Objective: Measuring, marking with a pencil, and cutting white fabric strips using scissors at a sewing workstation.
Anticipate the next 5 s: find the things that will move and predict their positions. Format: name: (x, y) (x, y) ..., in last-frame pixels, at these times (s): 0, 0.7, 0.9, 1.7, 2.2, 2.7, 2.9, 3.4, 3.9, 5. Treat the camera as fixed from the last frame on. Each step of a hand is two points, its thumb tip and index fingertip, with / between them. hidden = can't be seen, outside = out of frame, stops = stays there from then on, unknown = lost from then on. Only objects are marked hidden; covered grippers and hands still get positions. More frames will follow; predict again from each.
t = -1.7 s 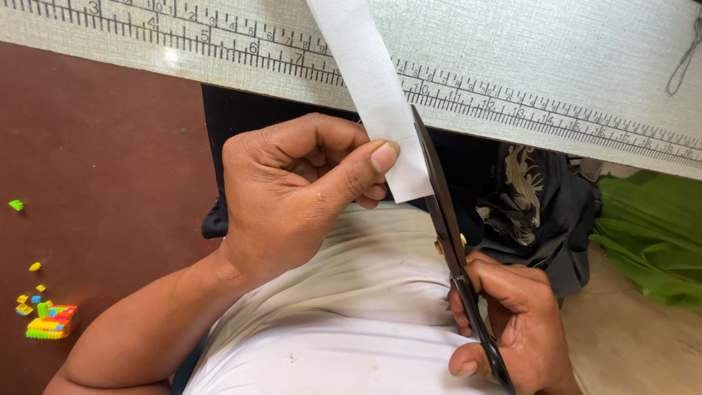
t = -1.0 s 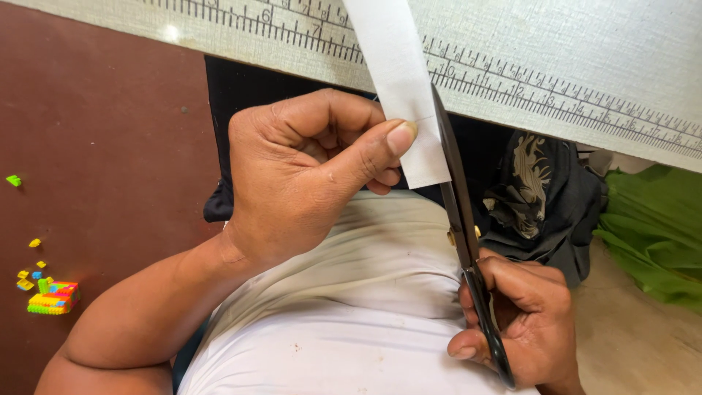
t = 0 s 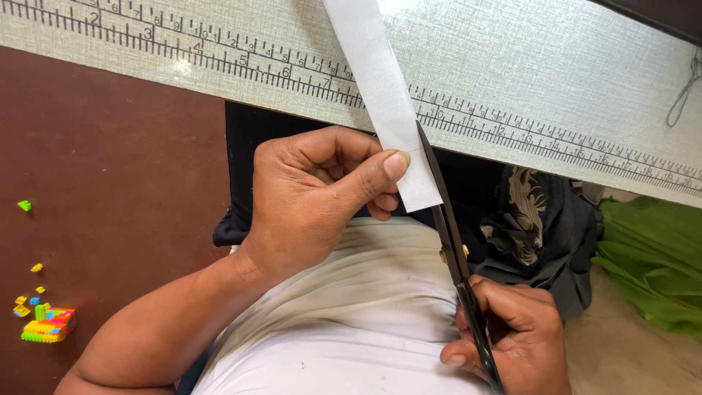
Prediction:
white fabric strip: (382, 88) (391, 96) (390, 95) (401, 101) (409, 119) (410, 130) (389, 120) (386, 117) (402, 122) (388, 120)
black tailor's scissors: (454, 252) (455, 249) (454, 249) (548, 131) (560, 148) (540, 165) (482, 240) (464, 284) (459, 262) (456, 260)
left hand: (402, 160)/(392, 170) (407, 172)/(398, 187) (408, 170)/(399, 184) (419, 206)/(412, 215) (407, 175)/(404, 178) (406, 172)/(402, 172) (382, 145)/(375, 154) (379, 141)/(365, 153) (400, 170)/(386, 173) (391, 172)/(378, 179)
right hand: (441, 354)/(471, 337) (444, 352)/(472, 331) (442, 354)/(473, 335) (432, 212)/(452, 207) (432, 227)/(458, 222) (431, 261)/(451, 245) (469, 360)/(463, 310) outside/(479, 352) (441, 383)/(461, 335) (423, 372)/(446, 333)

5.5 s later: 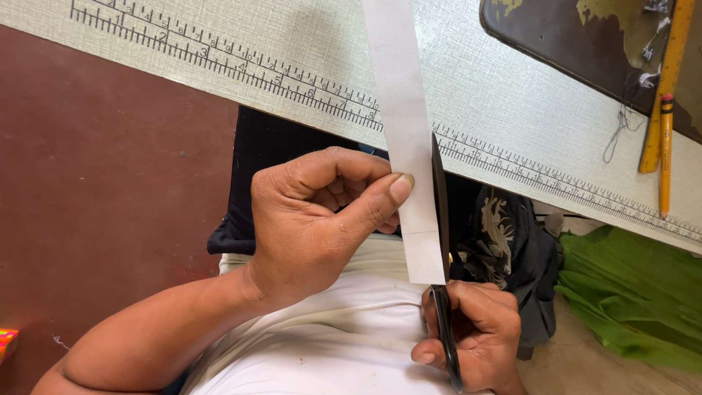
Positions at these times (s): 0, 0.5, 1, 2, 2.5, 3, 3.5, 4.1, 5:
white fabric strip: (408, 137) (388, 126) (431, 163) (441, 166) (449, 163) (455, 162) (425, 119) (445, 155) (446, 166)
black tailor's scissors: (444, 259) (474, 266) (554, 162) (559, 186) (544, 170) (537, 188) (456, 309) (463, 278) (460, 278)
left hand: (406, 183)/(394, 191) (388, 161)/(374, 171) (432, 216)/(424, 224) (438, 185)/(427, 189) (444, 179)/(429, 194) (440, 186)/(432, 183) (405, 124)/(378, 129) (437, 171)/(416, 189) (432, 187)/(416, 194)
right hand: (420, 354)/(434, 328) (488, 364)/(473, 334) (437, 237)/(459, 227) (438, 251)/(465, 243) (436, 261)/(454, 242) (445, 291)/(457, 262) outside/(456, 365) (456, 387)/(439, 336) (439, 384)/(431, 329)

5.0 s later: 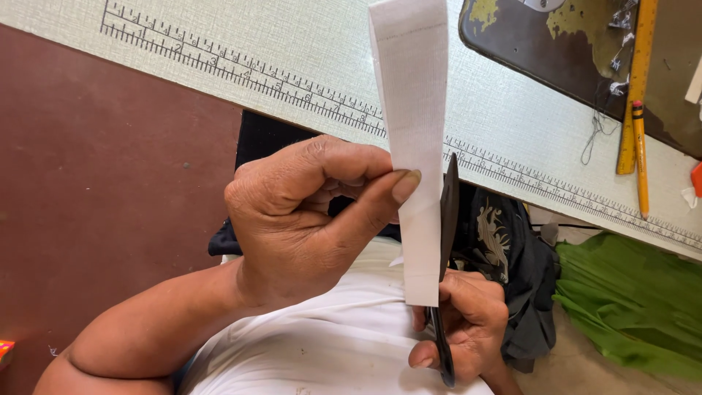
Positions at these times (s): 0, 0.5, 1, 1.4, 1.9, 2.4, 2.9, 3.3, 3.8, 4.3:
white fabric strip: (418, 156) (415, 155) (415, 168) (418, 174) (403, 175) (405, 197) (404, 191) (361, 119) (385, 142) (423, 166)
black tailor's scissors: (443, 269) (440, 262) (442, 257) (441, 257) (433, 263) (431, 261) (432, 257) (499, 209) (590, 98) (587, 104)
left hand: (406, 174)/(393, 181) (404, 177)/(387, 176) (408, 190)/(398, 185) (410, 194)/(395, 193) (402, 156)/(379, 160) (399, 179)/(381, 182) (398, 184)/(377, 190) (353, 124)/(340, 126) (383, 148)/(359, 153) (384, 135)/(363, 87)
right hand: (420, 364)/(418, 321) (413, 352)/(423, 323) (419, 349)/(430, 318) (408, 339)/(431, 312) (410, 352)/(427, 317) (402, 343)/(431, 309) (402, 336)/(443, 316) (450, 282)/(477, 264) (549, 175)/(584, 170) (418, 191)/(412, 190)

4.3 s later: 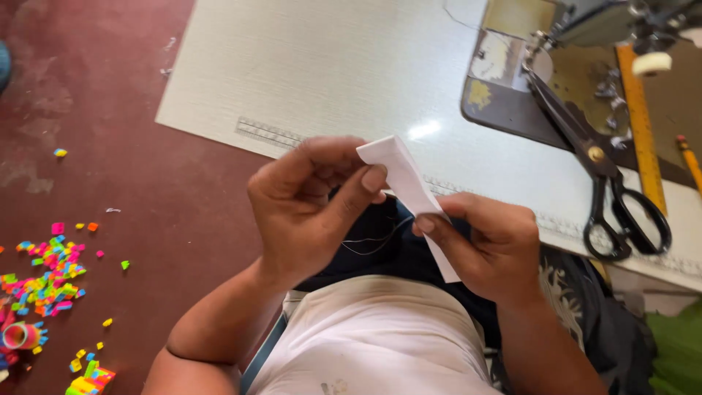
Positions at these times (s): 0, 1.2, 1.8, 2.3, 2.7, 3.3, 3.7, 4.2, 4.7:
white fabric strip: (417, 197) (306, 151) (310, 151) (315, 155) (298, 149) (315, 145) (319, 153) (302, 159) (320, 159)
yellow pencil: (691, 162) (691, 162) (691, 162) (691, 162) (691, 162) (691, 162) (691, 162) (619, 221) (552, 276)
left hand: (380, 175)/(368, 150) (240, 121)/(235, 122) (244, 117)/(243, 113) (248, 117)/(246, 114) (315, 153)/(249, 127) (373, 163)/(282, 130) (343, 181)/(280, 157) (357, 174)/(271, 142) (370, 173)/(287, 143)
right hand: (423, 220)/(420, 220) (377, 166)/(373, 163) (389, 181)/(388, 171) (400, 188)/(397, 173) (371, 170)/(375, 163) (371, 160)/(372, 156) (381, 159)/(384, 151) unknown

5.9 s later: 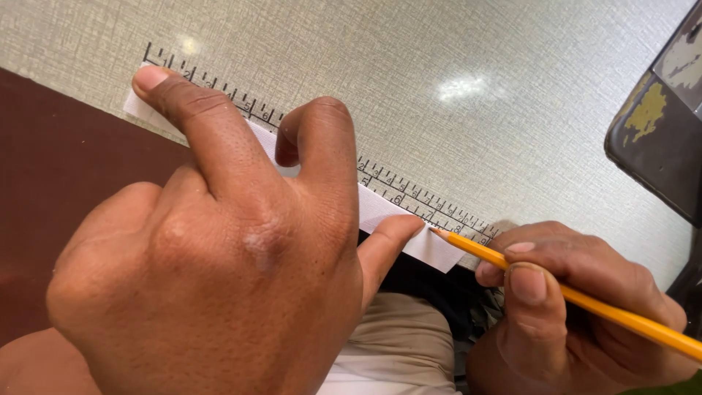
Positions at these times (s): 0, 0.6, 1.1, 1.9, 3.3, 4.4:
white fabric strip: (287, 159) (305, 187) (348, 190) outside hidden hidden
yellow pencil: (576, 296) outside outside stops
left hand: (411, 214)/(272, 191) (419, 224)/(261, 166) (408, 205)/(261, 120) (449, 356)/(309, 266) unknown
right hand: (531, 258)/(525, 254) outside unknown

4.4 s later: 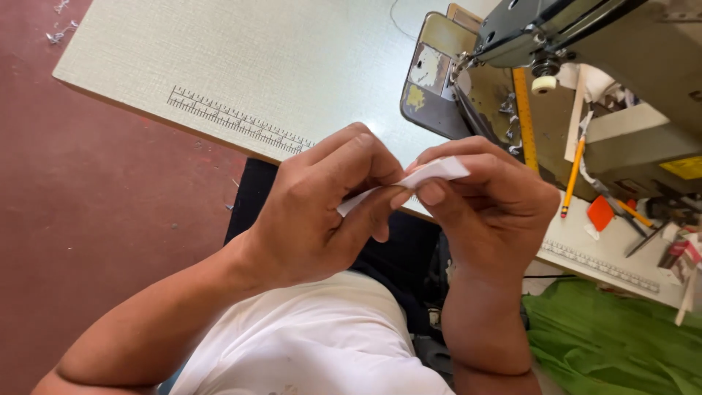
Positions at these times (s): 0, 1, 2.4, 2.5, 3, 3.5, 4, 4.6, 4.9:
white fabric strip: (415, 179) (394, 165) (336, 105) (340, 107) (357, 127) (361, 134) (375, 141) (373, 145) (371, 147)
black tailor's scissors: (483, 126) (483, 126) (403, 241) (389, 237) (369, 214) (370, 218) (364, 229) stops
left hand: (401, 186)/(386, 199) (374, 177)/(356, 189) (315, 119)/(307, 151) (320, 123)/(310, 155) (336, 146)/(324, 170) (340, 153)/(327, 172) (349, 166)/(335, 178) (347, 166)/(323, 186) (344, 169)/(324, 188)
right hand: (424, 187)/(427, 173) (410, 177)/(416, 170) (408, 320)/(419, 311) (399, 317)/(401, 290) (372, 295)/(387, 282) (366, 301)/(386, 282) (360, 308)/(373, 282) (368, 313)/(379, 280) (365, 310)/(379, 282)

